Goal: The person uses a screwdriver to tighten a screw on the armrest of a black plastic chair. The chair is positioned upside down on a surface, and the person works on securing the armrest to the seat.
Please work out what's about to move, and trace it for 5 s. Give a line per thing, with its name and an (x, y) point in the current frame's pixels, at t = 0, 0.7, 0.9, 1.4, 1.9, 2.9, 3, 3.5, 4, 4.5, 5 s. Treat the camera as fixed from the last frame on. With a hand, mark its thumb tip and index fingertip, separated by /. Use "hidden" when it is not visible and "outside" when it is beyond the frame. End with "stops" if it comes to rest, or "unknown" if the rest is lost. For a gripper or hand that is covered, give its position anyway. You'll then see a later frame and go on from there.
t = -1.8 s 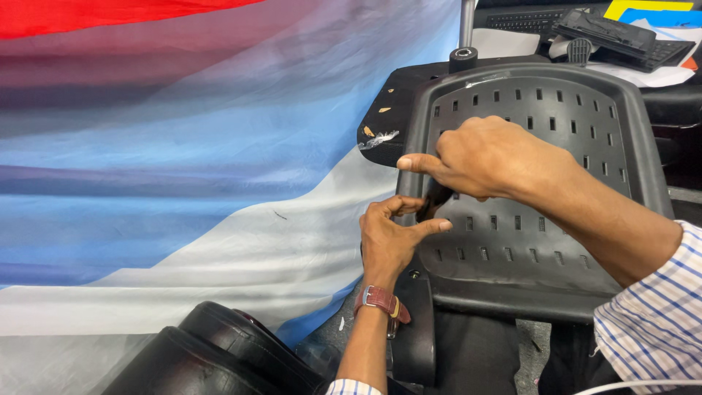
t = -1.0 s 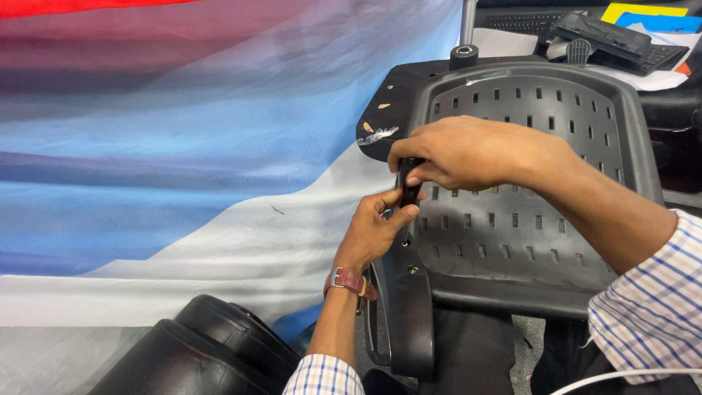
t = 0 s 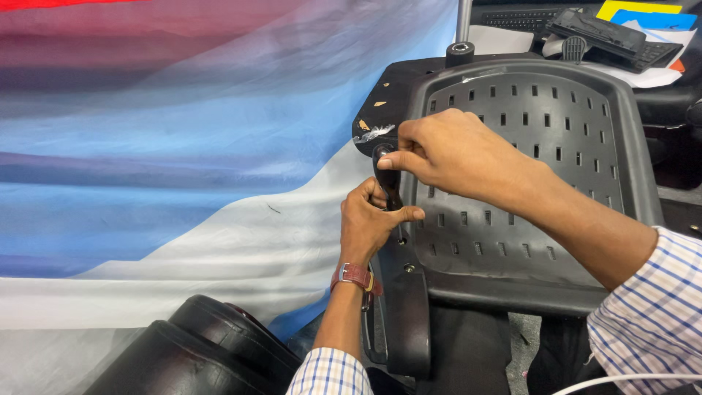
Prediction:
black-handled screwdriver: (391, 184) (405, 181) (406, 186) (416, 182) (419, 186) (414, 191) (406, 200) (402, 189) (408, 162) (415, 172) (419, 173)
black slotted plastic chair seat with armrest: (522, 181) (522, 181) (522, 181) (522, 181) (522, 181) (522, 181) (522, 181) (523, 185) (526, 166) (528, 175) (535, 177)
left hand: (425, 212)/(380, 209) (422, 207)/(412, 193) (431, 216)/(404, 202) (418, 211)/(409, 191) (424, 211)/(414, 189) (387, 239)/(384, 224) (388, 239)/(381, 219) (388, 229)/(397, 233) (396, 239)/(400, 237) (393, 236)/(399, 236) (394, 231)/(381, 257)
right hand: (387, 164)/(419, 159) (406, 171)/(384, 146) (394, 178)/(407, 152) (402, 190)/(397, 149) (427, 191)/(400, 192) (397, 169)/(410, 162) (394, 195)/(385, 179) (389, 178)/(394, 147) (391, 150)/(401, 108) (397, 174)/(408, 126) (416, 177)/(410, 129)

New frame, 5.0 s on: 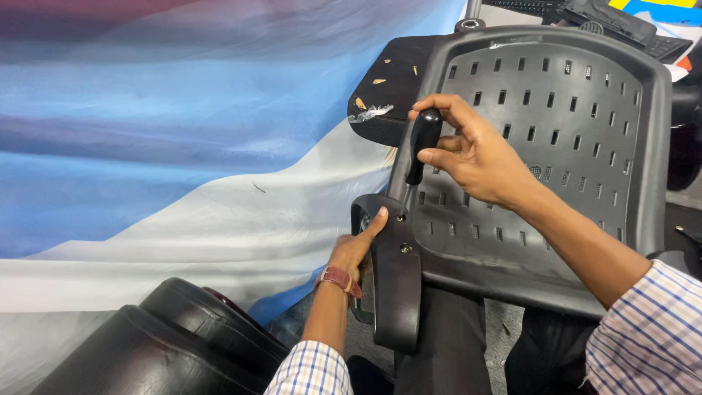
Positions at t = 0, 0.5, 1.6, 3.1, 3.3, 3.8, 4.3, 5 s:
black-handled screwdriver: (419, 151) (408, 152) (398, 148) (413, 152) (413, 149) (412, 148) (401, 149) (416, 151)
left hand: (386, 215)/(370, 241) (403, 196)/(411, 185) (399, 196)/(401, 189) (412, 199)/(407, 186) (419, 200)/(399, 188) (409, 189)/(411, 181) (413, 192)/(399, 183) (418, 194)/(404, 185)
right hand: (416, 154)/(412, 105) (412, 137)/(403, 92) (407, 134)/(416, 108) (397, 152)/(396, 108) (389, 152)/(399, 88) (391, 145)/(399, 92) (388, 142)/(396, 105) (397, 141)/(406, 97)

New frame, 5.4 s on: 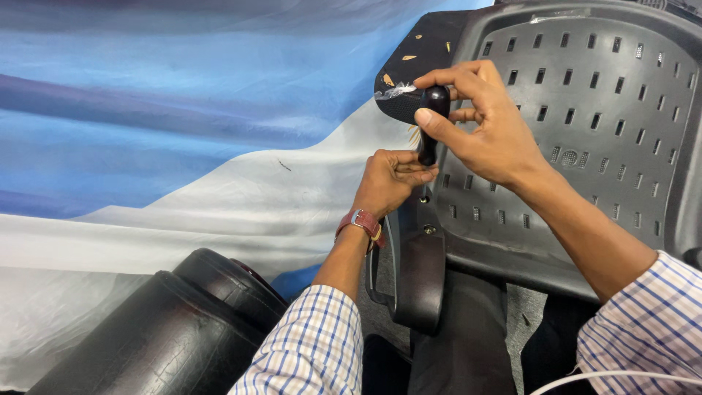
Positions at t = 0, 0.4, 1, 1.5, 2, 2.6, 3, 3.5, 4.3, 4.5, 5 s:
black-handled screwdriver: (430, 134) (438, 132) (429, 135) (435, 145) (447, 147) (462, 160) (458, 153) (449, 147) (436, 144) stops
left hand: (433, 173)/(434, 166) (448, 180)/(426, 157) (454, 180)/(412, 160) (460, 170)/(446, 160) (468, 164)/(457, 154) (468, 176)/(466, 159) (469, 168)/(459, 152) (461, 168)/(459, 154) (459, 177)/(450, 162) (458, 171)/(447, 164) (460, 169)/(454, 166)
right hand: (423, 120)/(422, 87) (427, 127)/(448, 69) (423, 121)/(452, 99) (429, 128)/(442, 104) (437, 126)/(474, 125) (455, 148)/(478, 111) (484, 153)/(450, 148) (443, 153)/(433, 148) (428, 165)/(407, 135) (444, 112)/(469, 102) (426, 130)/(465, 133)

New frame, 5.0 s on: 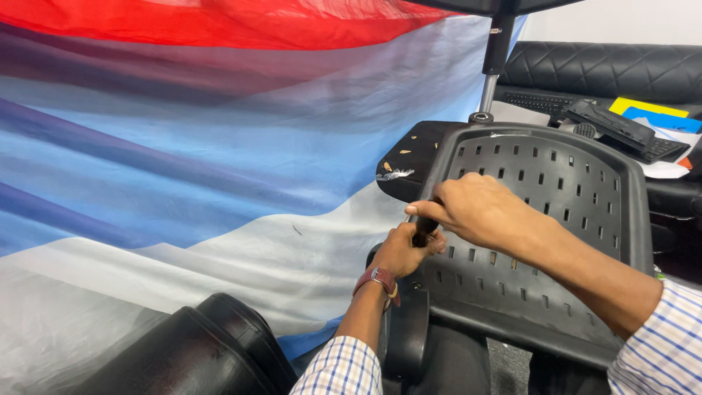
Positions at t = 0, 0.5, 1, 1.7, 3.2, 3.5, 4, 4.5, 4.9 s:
black-handled screwdriver: (426, 226) (432, 224) (441, 217) (436, 220) (444, 242) (432, 243) (436, 232) (430, 232) (431, 226)
left hand: (447, 246)/(442, 244) (416, 259)/(415, 237) (421, 265)/(429, 253) (420, 274)/(426, 266) (448, 270)/(453, 266) (442, 268)/(448, 252) (431, 258)/(435, 237) (440, 257)/(442, 233) (441, 266)/(414, 241)
right hand: (415, 211)/(448, 216) (433, 213)/(435, 194) (443, 186)/(451, 177) (433, 188)/(451, 191) (436, 260)/(436, 235) (410, 245)/(460, 233) (432, 260)/(426, 215) (446, 235)/(424, 214) (433, 225)/(455, 201)

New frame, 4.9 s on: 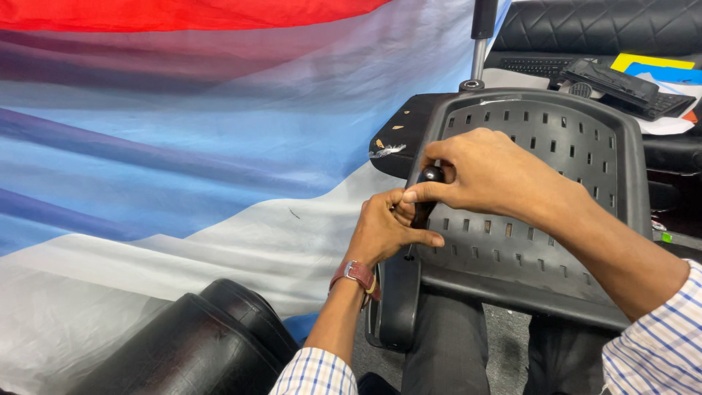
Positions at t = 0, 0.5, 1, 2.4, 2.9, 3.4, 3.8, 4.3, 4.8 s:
black-handled screwdriver: (423, 203) (425, 200) (420, 202) (413, 199) (399, 203) (402, 205) (408, 205) (415, 202) (404, 201)
left hand: (436, 242)/(410, 220) (423, 232)/(417, 209) (439, 235)/(435, 219) (415, 226)/(424, 203) (423, 227)/(414, 205) (430, 242)/(411, 214) (422, 237)/(396, 219) (424, 236)/(420, 211) (434, 233)/(415, 210)
right hand: (422, 201)/(445, 176) (421, 200)/(408, 170) (396, 208)/(395, 161) (418, 193)/(398, 161) (395, 191)/(386, 154) (392, 198)/(386, 166) (395, 210)/(382, 170) (403, 203)/(390, 169) (397, 193)/(398, 162)

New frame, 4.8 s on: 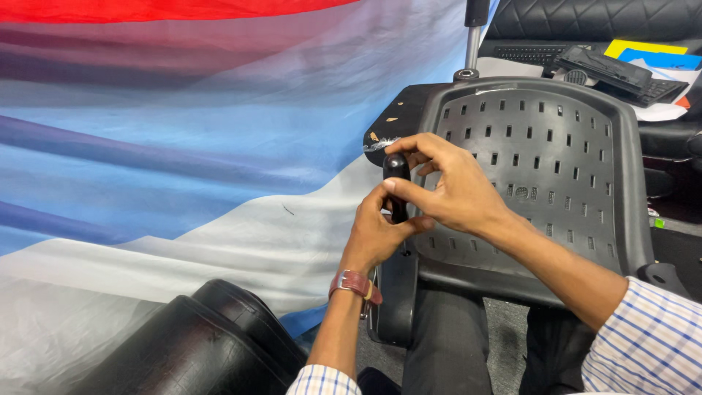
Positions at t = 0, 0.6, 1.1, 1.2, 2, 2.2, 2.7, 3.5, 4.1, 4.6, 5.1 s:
black-handled screwdriver: (398, 194) (405, 186) (401, 189) (406, 190) (407, 194) (409, 189) (415, 191) (412, 200) (403, 199) (406, 202) (399, 203)
left hand: (431, 225)/(410, 202) (422, 210)/(410, 182) (419, 209)/(413, 185) (416, 209)/(418, 190) (428, 229)/(410, 204) (437, 211)/(417, 175) (420, 223)/(406, 196) (422, 224)/(423, 201) (420, 222)/(409, 191) (410, 224)/(400, 212) (411, 217)/(399, 207)
right hand: (392, 186)/(392, 153) (400, 178)/(388, 137) (398, 180)/(382, 146) (405, 183)/(391, 146) (391, 191)/(394, 155) (405, 180)/(396, 144) (406, 178)/(408, 142) (400, 195)/(408, 158) (387, 199)/(406, 162) (388, 203)/(403, 162) (384, 200)/(401, 167)

